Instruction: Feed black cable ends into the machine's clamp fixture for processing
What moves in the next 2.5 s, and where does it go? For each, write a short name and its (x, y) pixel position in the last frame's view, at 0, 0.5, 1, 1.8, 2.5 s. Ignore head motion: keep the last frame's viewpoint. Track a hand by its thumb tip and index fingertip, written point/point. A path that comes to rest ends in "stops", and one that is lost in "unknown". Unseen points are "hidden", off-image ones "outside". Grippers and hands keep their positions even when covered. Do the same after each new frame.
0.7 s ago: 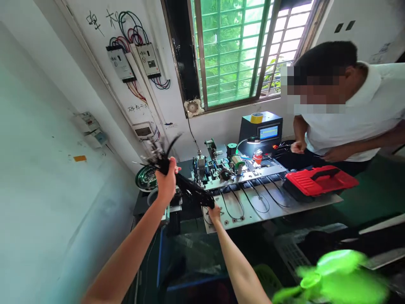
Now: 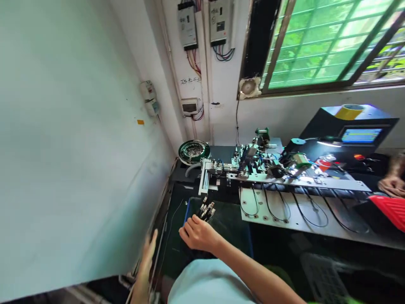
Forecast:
bundle of black cables: (199, 225) (198, 214) (221, 237) (221, 225) (222, 225)
left hand: (168, 225)/(167, 229) (202, 227)/(203, 234) (234, 246)/(227, 250) (235, 238)/(229, 238) (236, 232)/(231, 234)
right hand: (182, 227)/(183, 232) (211, 198)/(195, 194) (223, 214)/(223, 213) (218, 221)/(221, 227) (229, 207)/(227, 208)

